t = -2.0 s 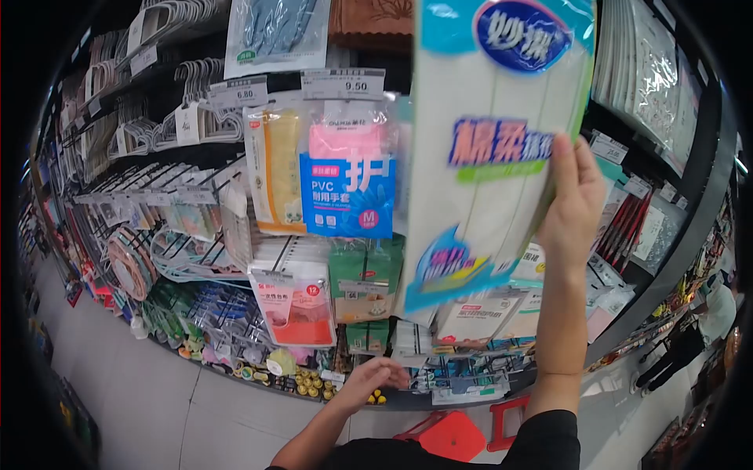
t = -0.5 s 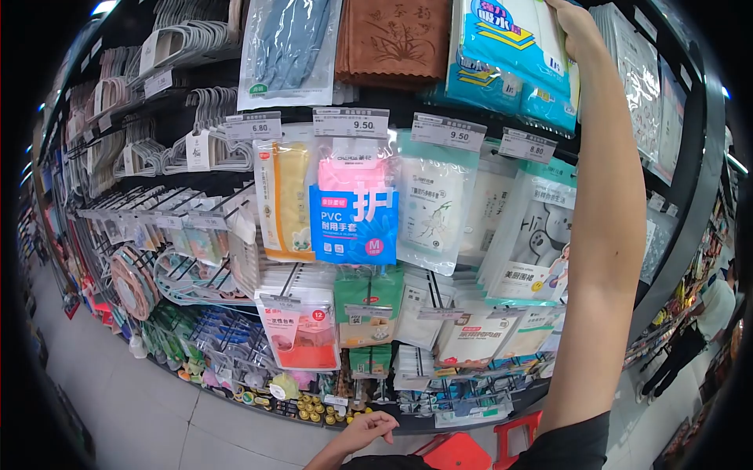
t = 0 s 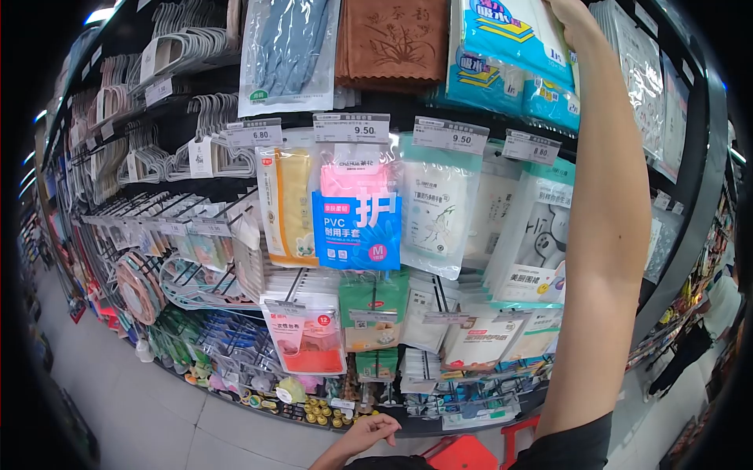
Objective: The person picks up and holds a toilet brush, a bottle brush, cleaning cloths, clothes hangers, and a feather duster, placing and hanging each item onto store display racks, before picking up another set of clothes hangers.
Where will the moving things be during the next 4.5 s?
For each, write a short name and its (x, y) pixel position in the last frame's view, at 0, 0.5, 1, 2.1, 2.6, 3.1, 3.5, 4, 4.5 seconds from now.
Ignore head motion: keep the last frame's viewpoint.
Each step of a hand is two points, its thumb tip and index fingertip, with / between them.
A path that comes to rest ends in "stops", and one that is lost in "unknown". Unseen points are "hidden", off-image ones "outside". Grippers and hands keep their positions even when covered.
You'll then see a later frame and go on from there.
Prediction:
left hand: (393, 427)/(399, 428) (390, 425)/(396, 426) (396, 424)/(401, 425) (384, 436)/(388, 439) outside outside outside outside (111, 427)/(114, 433)
right hand: outside/(539, 8) outside/(547, 5) outside/(551, 6) (520, 100)/(528, 77) (375, 469)/outside (282, 454)/(286, 456) (237, 427)/(242, 429) (167, 380)/(169, 383) (123, 362)/(125, 364)

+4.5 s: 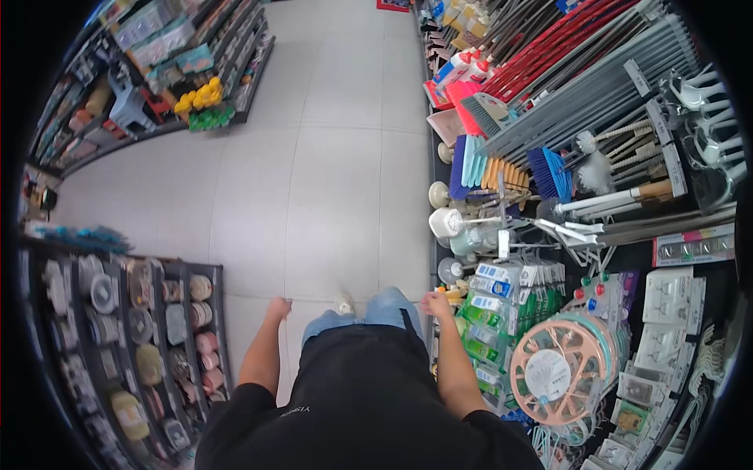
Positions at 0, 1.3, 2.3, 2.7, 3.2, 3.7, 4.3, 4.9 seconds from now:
left hand: (291, 300)/(287, 311) (299, 76)/(297, 80) (310, 19)/(309, 22) outside outside outside outside outside
right hand: (425, 294)/(423, 296) (391, 43)/(389, 47) outside outside outside outside outside outside

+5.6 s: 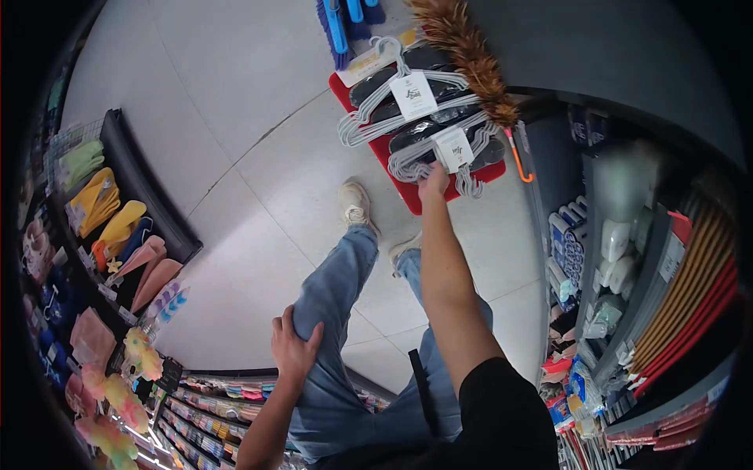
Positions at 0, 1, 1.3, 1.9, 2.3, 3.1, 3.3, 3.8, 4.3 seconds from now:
bundle of gray clothes hangers with white label: (452, 149) outside hidden outside outside outside outside outside outside
left hand: (320, 326)/(291, 308) outside/(364, 435) unknown
right hand: (431, 163)/(432, 157) outside/(499, 467) outside outside outside outside outside outside outside

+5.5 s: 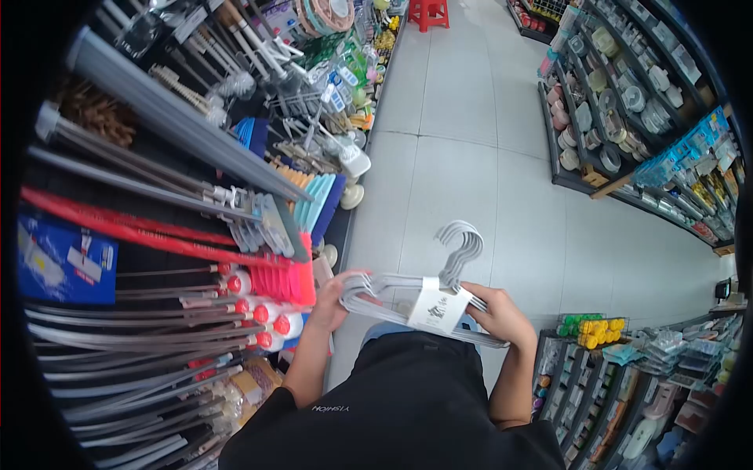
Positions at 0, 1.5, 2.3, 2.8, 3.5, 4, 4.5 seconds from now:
bundle of gray clothes hangers with white label: (438, 308) (438, 2) outside outside outside outside outside
left hand: (340, 283)/(367, 272) (427, 19)/(426, 30) outside outside outside outside outside
right hand: (470, 308)/(460, 286) (452, 5)/(446, 4) outside outside outside outside outside

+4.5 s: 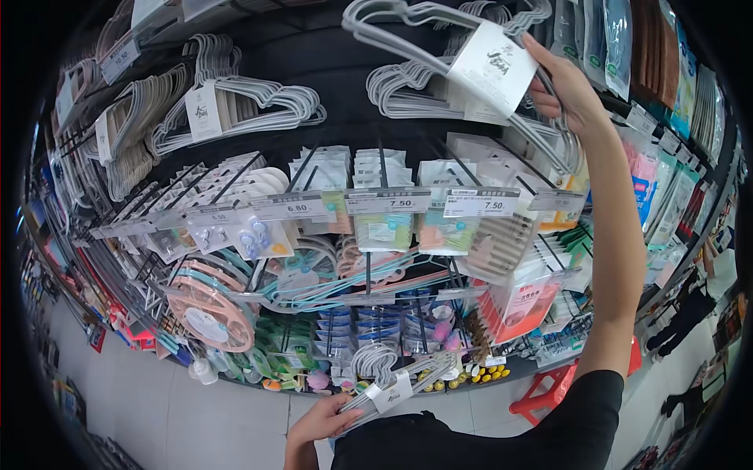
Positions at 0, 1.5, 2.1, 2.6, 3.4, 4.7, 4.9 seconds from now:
bundle of gray clothes hangers with white label: (494, 68) (507, 89) (507, 89) hidden hidden hidden hidden
bundle of gray clothes hangers with white label: (391, 391) (493, 284) (519, 77) (486, 94) (487, 92) hidden hidden
left hand: (359, 412)/(353, 416) (358, 320)/(359, 257) (396, 408)/(406, 398) (396, 421)/(401, 416) (407, 420)/(413, 416) outside outside
right hand: (526, 41)/(528, 76) (490, 242)/(517, 239) (536, 37)/(530, 68) (502, 53)/(518, 62) (509, 30)/(522, 57) (369, 432)/(376, 433) (361, 435)/(368, 438)

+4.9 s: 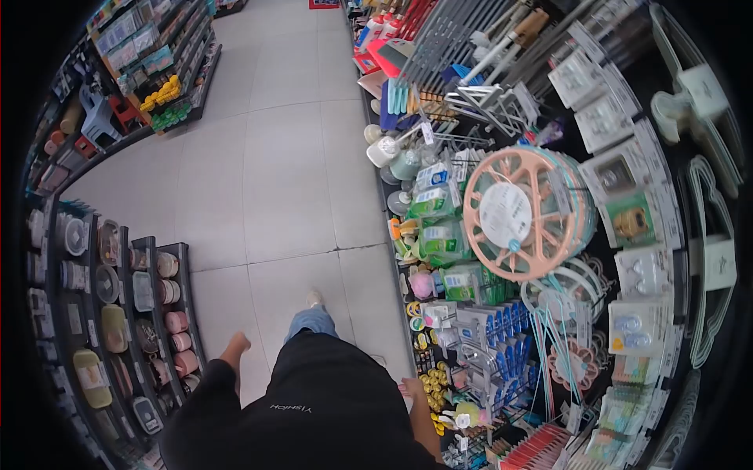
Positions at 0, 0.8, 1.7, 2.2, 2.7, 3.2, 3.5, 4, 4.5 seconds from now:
left hand: (243, 347)/(242, 346) (269, 223)/(269, 228) (248, 118)/(247, 122) (268, 30)/(268, 33) (260, 28)/(260, 31) (261, 22)/(259, 25) outside outside outside
right hand: (402, 377)/(399, 381) (370, 238)/(369, 244) (338, 81)/(338, 86) (338, 59)/(336, 62) (335, 21)/(335, 24) (328, 2)/(328, 4) outside outside outside

